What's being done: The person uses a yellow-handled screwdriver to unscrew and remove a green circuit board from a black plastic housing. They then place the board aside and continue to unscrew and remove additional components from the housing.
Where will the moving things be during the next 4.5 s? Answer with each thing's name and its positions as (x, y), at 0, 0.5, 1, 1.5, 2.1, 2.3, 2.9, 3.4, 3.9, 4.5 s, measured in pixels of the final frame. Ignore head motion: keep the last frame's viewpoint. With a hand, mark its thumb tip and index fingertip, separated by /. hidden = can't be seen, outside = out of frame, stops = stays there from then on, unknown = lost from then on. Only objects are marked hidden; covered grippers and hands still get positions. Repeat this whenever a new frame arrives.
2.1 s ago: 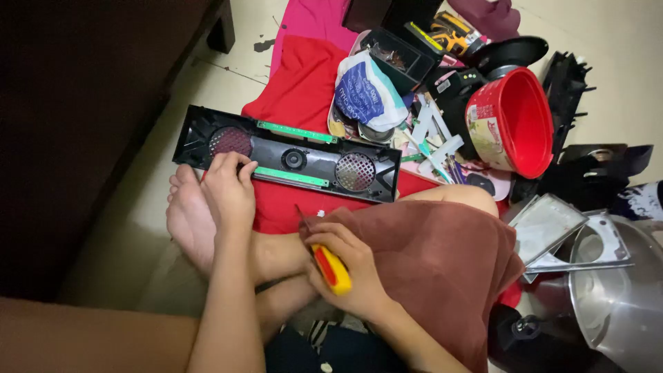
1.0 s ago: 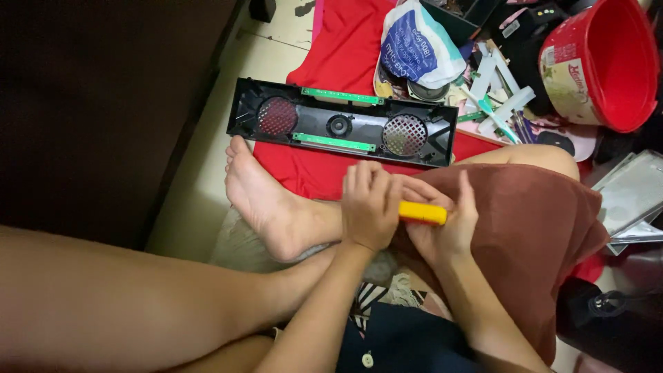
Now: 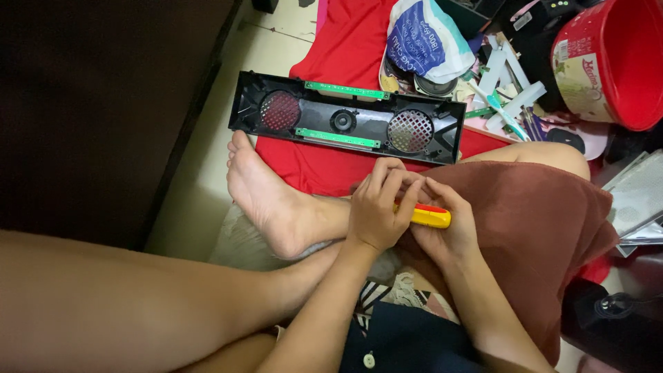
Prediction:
left hand: (420, 183)/(411, 184) (419, 185)/(417, 181) (415, 186)/(407, 158) (424, 195)/(409, 161) (414, 193)/(402, 183) (416, 193)/(405, 181) (416, 203)/(408, 191) (418, 197)/(404, 192) stops
right hand: (432, 179)/(406, 171) (433, 180)/(407, 173) (434, 177)/(411, 170) (511, 175)/(492, 164) outside (506, 86)/(517, 64) (398, 163)/(400, 144) (385, 163)/(388, 143) (381, 159)/(389, 140) (365, 152)/(366, 139)

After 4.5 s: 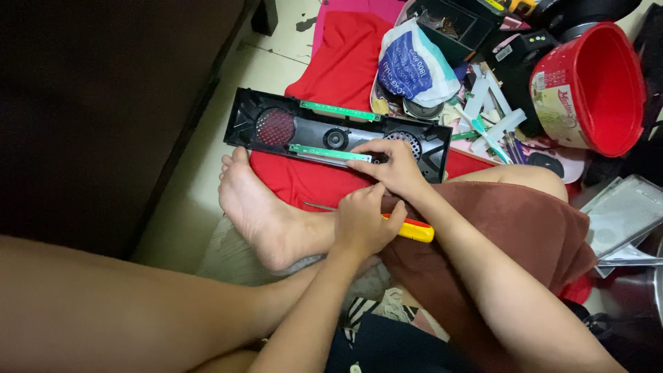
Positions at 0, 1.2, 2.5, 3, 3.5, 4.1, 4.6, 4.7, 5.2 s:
yellow-handled screwdriver: (404, 227) (404, 226) (405, 217) (387, 217) (467, 213) (482, 225) (471, 220) (469, 216) (459, 200)
black plastic speaker housing: (337, 137) (337, 139) (337, 139) (322, 138) (334, 131) (327, 100) (355, 137) (351, 142) (311, 144)
green circuit board strip: (330, 153) (357, 143) (470, 114) stops
left hand: (400, 208)/(385, 208) (401, 209)/(391, 204) (396, 186)/(389, 196) (335, 149)/(318, 156) (313, 138)/(311, 141) (292, 99)/(284, 108) (341, 125)/(347, 113) (336, 127)/(342, 119) (305, 120)/(307, 118)
right hand: (352, 167)/(353, 155) (395, 148)/(393, 147) (397, 225)/(400, 208) (396, 225)/(398, 214) (500, 169)/(475, 201) (502, 171)/(470, 201) (505, 174)/(473, 195) (503, 178)/(475, 194) (491, 180)/(473, 184)

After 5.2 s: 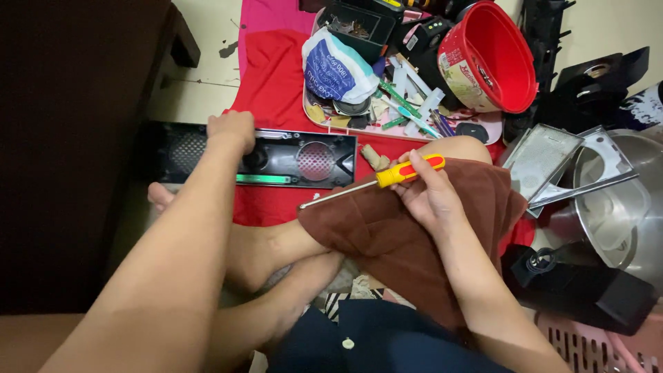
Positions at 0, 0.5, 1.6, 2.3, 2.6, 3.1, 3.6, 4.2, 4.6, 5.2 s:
yellow-handled screwdriver: (394, 175) (393, 168) (259, 146) (245, 149) (239, 154) (256, 170) (401, 251) (341, 269) (330, 172) (323, 166)
black plastic speaker housing: (254, 156) (241, 151) (221, 151) (217, 152) (219, 150) (248, 136) (306, 116) (292, 88) (296, 116) (289, 117)
left hand: (241, 135)/(245, 132) (224, 125)/(220, 112) (246, 170)/(247, 180) (245, 169)/(245, 180) (247, 169)/(246, 180) (267, 151)/(272, 168) (329, 122)/(322, 143) (321, 106)/(301, 125) (319, 125)/(309, 145) (310, 125)/(307, 141)
right hand: (414, 151)/(403, 159) (411, 155)/(407, 155) (245, 145)/(250, 138) (228, 151)/(234, 144) (222, 155)/(227, 147) (230, 170)/(241, 162) (362, 230)/(400, 211) (299, 248)/(332, 244) (309, 173)/(318, 153) (306, 170)/(314, 152)

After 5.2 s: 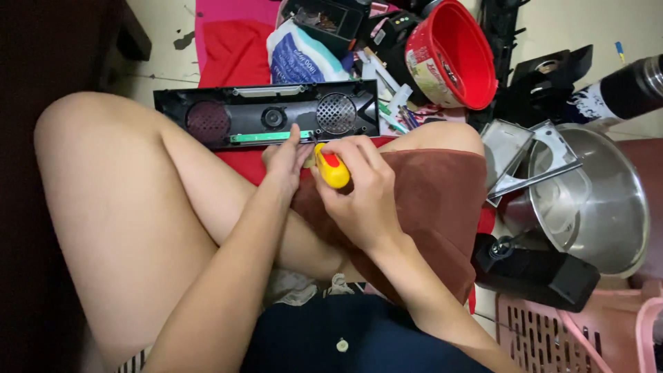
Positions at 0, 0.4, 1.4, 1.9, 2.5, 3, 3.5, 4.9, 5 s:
yellow-handled screwdriver: (329, 165) (335, 170) (389, 191) (385, 199) (384, 204) (381, 205) (381, 206) (363, 193) (356, 195)
brown towel: (414, 212) (414, 212) (414, 212) (405, 221) (408, 225) (409, 224) (405, 223) (410, 209) (410, 209)
left hand: (294, 124)/(290, 139) (296, 123)/(297, 144) (387, 156)/(391, 173) (385, 165)/(390, 179) (385, 171)/(393, 184) (384, 172)/(392, 185) (383, 173)/(393, 186) (348, 157)/(360, 171) (336, 154)/(352, 171)
right hand: (312, 170)/(321, 152) (317, 170)/(329, 157) (524, 198)/(493, 201) (521, 196)/(508, 202) (474, 189)/(461, 204) (481, 186)/(477, 187) (476, 189)/(466, 198) (349, 225)/(387, 186) (335, 223)/(367, 184)

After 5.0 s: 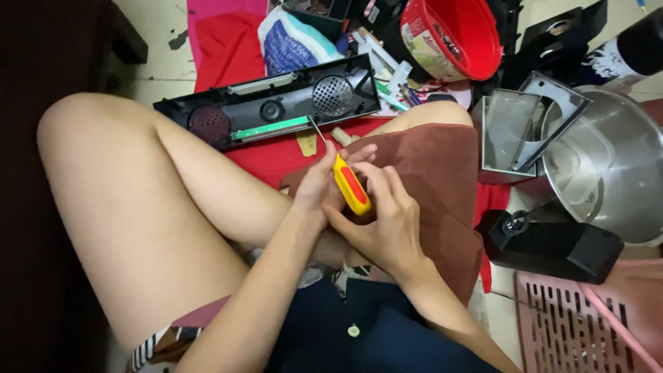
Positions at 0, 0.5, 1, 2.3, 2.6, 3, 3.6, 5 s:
yellow-handled screwdriver: (346, 178) (350, 181) (336, 162) (330, 145) (330, 145) (331, 145) (327, 142) (300, 101)
left hand: (326, 140)/(344, 156) (281, 126)/(293, 144) (276, 120)/(276, 131) (275, 121)/(279, 132) (275, 120)/(279, 132) (275, 121)/(280, 132) (276, 122)/(280, 133) (275, 121)/(276, 129)
right hand: (323, 206)/(351, 163) (336, 191)/(347, 168) (321, 157)/(328, 145) (320, 138)/(326, 130) (320, 138)/(325, 130) (320, 136)/(327, 130) (315, 133)/(322, 127) (294, 96)/(310, 100)

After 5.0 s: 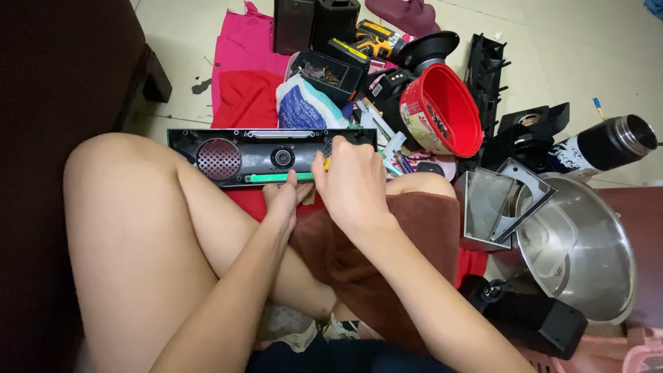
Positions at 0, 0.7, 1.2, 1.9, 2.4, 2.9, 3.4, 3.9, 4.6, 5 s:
yellow-handled screwdriver: (327, 163) (451, 218) (530, 317) (488, 308) (488, 309) (482, 314) (469, 288) (487, 314) (493, 319) (480, 289)
black plastic speaker housing: (278, 156) (304, 134) (323, 256) (326, 320) (309, 251) (309, 254) (306, 259) (305, 258) (310, 263) (343, 361)
left hand: (289, 167)/(287, 173) (336, 154)/(322, 161) (343, 259)/(352, 262) (409, 304)/(401, 233) (347, 272)/(351, 199) (352, 273)/(355, 212) (351, 278)/(357, 207) (350, 277)/(358, 205) (360, 299)/(367, 200) (434, 299)/(460, 263)
right hand: (323, 158)/(336, 163) (447, 203)/(460, 215) (554, 298)/(572, 286) (496, 285)/(514, 278) (482, 313)/(491, 298) (487, 350)/(465, 312) (456, 252)/(512, 269) (499, 318)/(489, 311) (494, 334)/(492, 293) (493, 336)/(491, 313)

